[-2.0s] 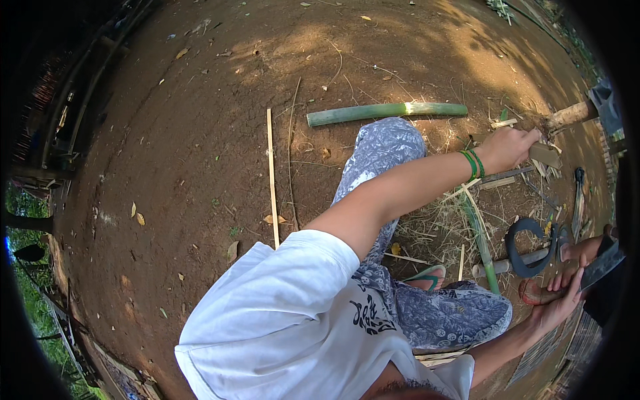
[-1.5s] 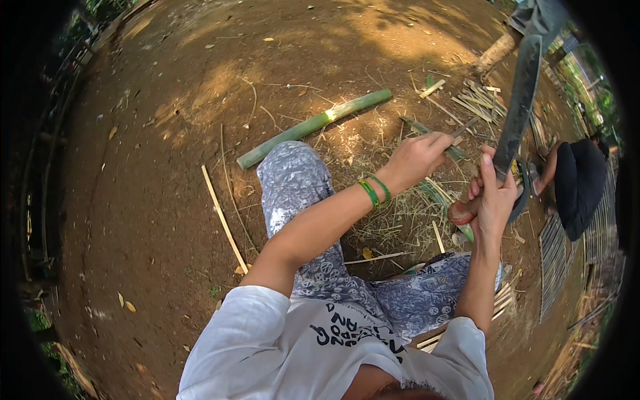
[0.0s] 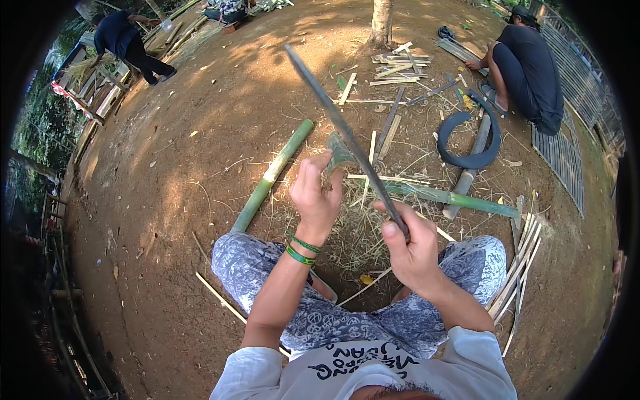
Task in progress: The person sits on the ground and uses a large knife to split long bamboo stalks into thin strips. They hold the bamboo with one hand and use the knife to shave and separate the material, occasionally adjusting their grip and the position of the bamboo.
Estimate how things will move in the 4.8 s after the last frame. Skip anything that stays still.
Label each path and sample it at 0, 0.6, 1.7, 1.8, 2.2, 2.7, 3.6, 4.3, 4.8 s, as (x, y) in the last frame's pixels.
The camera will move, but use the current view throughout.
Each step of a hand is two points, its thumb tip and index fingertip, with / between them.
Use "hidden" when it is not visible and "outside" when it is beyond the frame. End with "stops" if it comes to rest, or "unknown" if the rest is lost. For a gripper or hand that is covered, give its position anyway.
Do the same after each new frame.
large knife with red handle: (348, 140) (329, 157) (327, 168) (327, 166) (325, 169) (330, 163) (331, 162) (323, 169) (371, 160)
left hand: (336, 169)/(329, 157) (335, 167)/(328, 154) (337, 176)/(333, 170) (338, 176)/(332, 170) (337, 177)/(330, 172) (333, 183)/(331, 169) (341, 182)/(335, 167) (340, 180)/(334, 169) (363, 28)/outside
right hand: (380, 224)/(381, 207) (367, 226)/(372, 211) (372, 231)/(381, 212) (373, 230)/(381, 212) (372, 231)/(381, 213) (379, 226)/(377, 216) (377, 223)/(376, 214) (377, 225)/(382, 213) (396, 203)/(404, 212)

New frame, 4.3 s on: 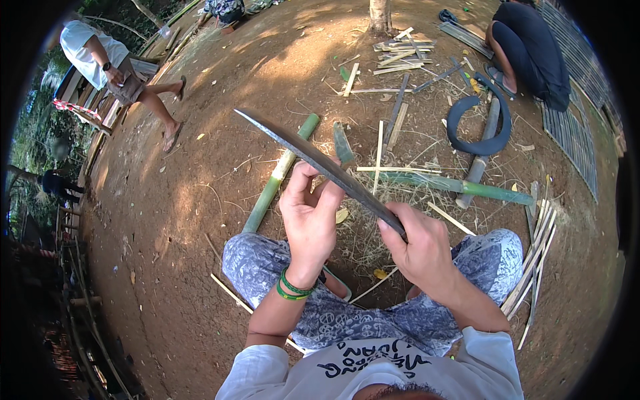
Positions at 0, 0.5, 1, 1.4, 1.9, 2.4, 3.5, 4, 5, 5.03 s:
large knife with red handle: (324, 167) (374, 155) (392, 183) (369, 162) (327, 120) (332, 120) (362, 133) (357, 143) (375, 153) (388, 143)
wide bamboo slat: (342, 145) hidden hidden hidden (325, 119) (328, 118) (345, 120) (351, 56) (297, 107) (308, 102)
thin green-backed bamboo strip: hidden hidden hidden hidden hidden hidden (359, 82) (358, 81) (417, 113) (431, 109)
left hand: (341, 179)/(334, 167) (314, 10)/outside (505, 49)/outside (423, 16)/outside (319, 119)/(291, 123) (323, 120)/(310, 122) (331, 62)/(318, 70) (358, 57)/(340, 64) (263, 55)/(247, 57) (261, 52)/(246, 53)
right hand: (384, 223)/(389, 210) (402, 200)/(412, 208) (397, 200)/(408, 209) (392, 192)/(404, 203) (355, 155)/(368, 165) (352, 152)/(362, 164) (365, 149)/(372, 175) (355, 153)/(361, 173) (379, 180)/(385, 186) (387, 175)/(393, 181)

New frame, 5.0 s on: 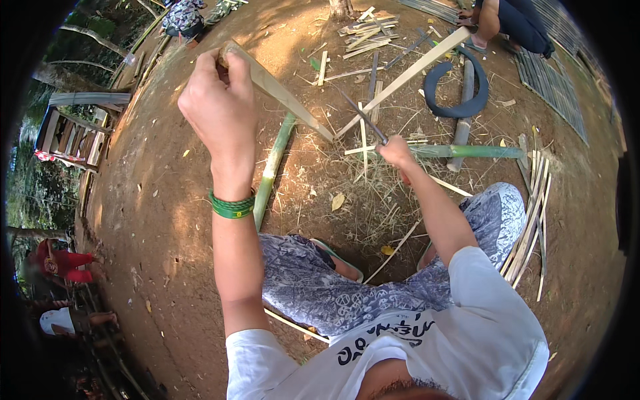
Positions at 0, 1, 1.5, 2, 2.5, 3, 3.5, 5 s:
large knife with red handle: (368, 122) (349, 118) (348, 127) (340, 142) (340, 154) (350, 138) (351, 139) (398, 176)
wide bamboo slat: (281, 93) (340, 140) (346, 149) (344, 152) (346, 150) (354, 151) (360, 144) hidden
thin green-backed bamboo strip: (402, 81) (413, 101) stops
left hand: (230, 57)/(217, 60) (341, 144)/(328, 139) (347, 153)/(336, 149) (354, 157)/(339, 150) (355, 160)/(339, 155) (353, 159)/(344, 151) (360, 163)/(353, 153) unknown
right hand: (373, 153)/(380, 157) (413, 213)/(397, 240) (411, 216)/(399, 242) (404, 225)/(406, 236) (398, 231)/(410, 229) (417, 219)/(411, 245) (422, 223)/(419, 248) (417, 209)/(420, 228)

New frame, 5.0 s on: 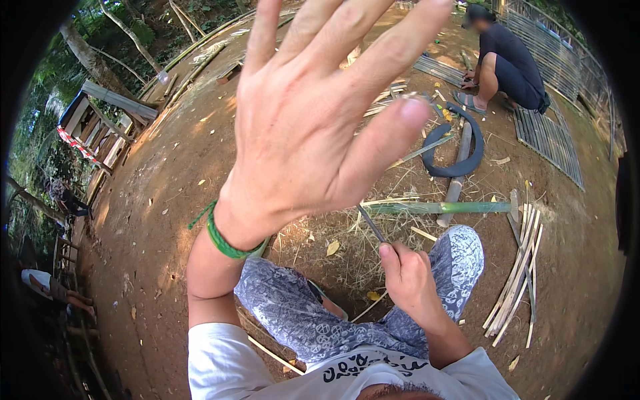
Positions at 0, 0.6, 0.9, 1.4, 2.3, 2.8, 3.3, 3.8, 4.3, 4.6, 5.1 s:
large knife with red handle: (368, 220) (338, 182) (332, 184) (343, 181) (339, 201) (388, 187) (384, 153) (277, 206) (289, 234) (291, 216) (330, 221)
wide bamboo slat: hidden (317, 178) (314, 179) (320, 161) (298, 167) (247, 148) (243, 190) (291, 213) (288, 229) (285, 225) (291, 221)
thin green-backed bamboo strip: hidden (338, 166) (338, 173) (339, 138) (380, 249) (421, 216) (418, 179) (409, 188) stops
left hand: (401, 116)/(419, 48) (321, 178)/(311, 175) (322, 177)/(312, 177) (318, 142)/(304, 144) (286, 152)/(274, 157) (182, 126)/(178, 135) (190, 172)/(187, 184) (258, 210)/(240, 209) (259, 238)/(241, 252) (259, 232)/(240, 248) (259, 230)/(246, 216)
right hand: (380, 245)/(386, 264) (360, 213)/(363, 246) (347, 207)/(359, 228) (348, 183)/(354, 211) (348, 213)/(348, 235) (393, 195)/(399, 203) (390, 160)/(381, 181) (316, 256)/(316, 270) (324, 255)/(328, 263) (320, 248)/(328, 260) (342, 232)/(339, 257)

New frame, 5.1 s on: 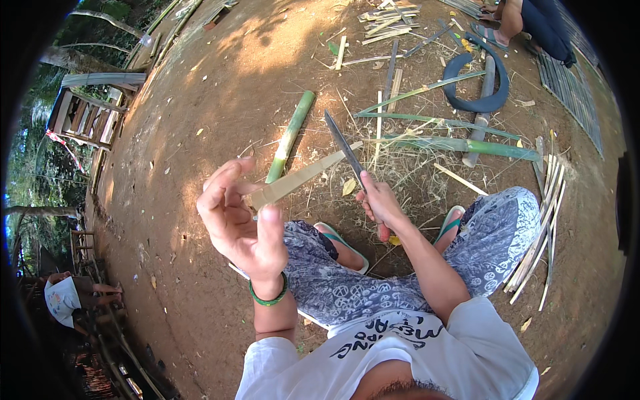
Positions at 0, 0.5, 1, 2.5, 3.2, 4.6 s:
large knife with red handle: (350, 158) (273, 183) (306, 165) (355, 166) (324, 158) (354, 170)
wide bamboo slat: (303, 175) (319, 193) (321, 193) (322, 181) (308, 185) (321, 200)
left hand: (257, 195)/(236, 177) (276, 242)/(269, 212) (275, 249)/(267, 220) (231, 242)/(290, 252) (217, 237)/(270, 249) (221, 271)/(276, 290)
right hand: (365, 172)/(362, 200) (341, 245)/(346, 247) (345, 223)/(351, 229) (369, 187)/(373, 215) (346, 183)/(358, 202) (369, 196)/(380, 210)

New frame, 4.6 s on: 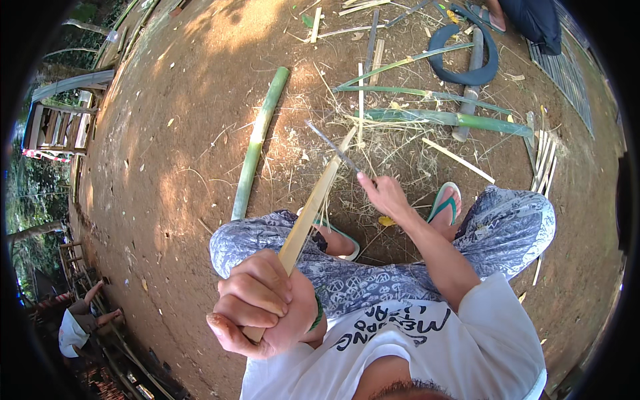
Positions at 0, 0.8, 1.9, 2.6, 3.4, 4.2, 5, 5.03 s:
large knife with red handle: (338, 153) (300, 178) (333, 170) (328, 154) (317, 160) (347, 140) (344, 157) (350, 155)
wide bamboo slat: (308, 215) (295, 229) (300, 229) (299, 220) (295, 213) (290, 206) (307, 219) (306, 222)
left hand: (201, 325)/(269, 330) (190, 333)/(255, 325) (194, 331)/(260, 328) (193, 321)/(254, 324) (186, 319)/(248, 322) (168, 312)/(225, 326) (203, 337)/(260, 340) (201, 336)/(259, 339)
right hand: (357, 182)/(369, 195) (339, 237)/(345, 240) (355, 207)/(362, 222) (352, 190)/(358, 200) (351, 181)/(361, 192) (358, 165)/(372, 182) (363, 181)/(375, 196) (367, 178)/(380, 193)

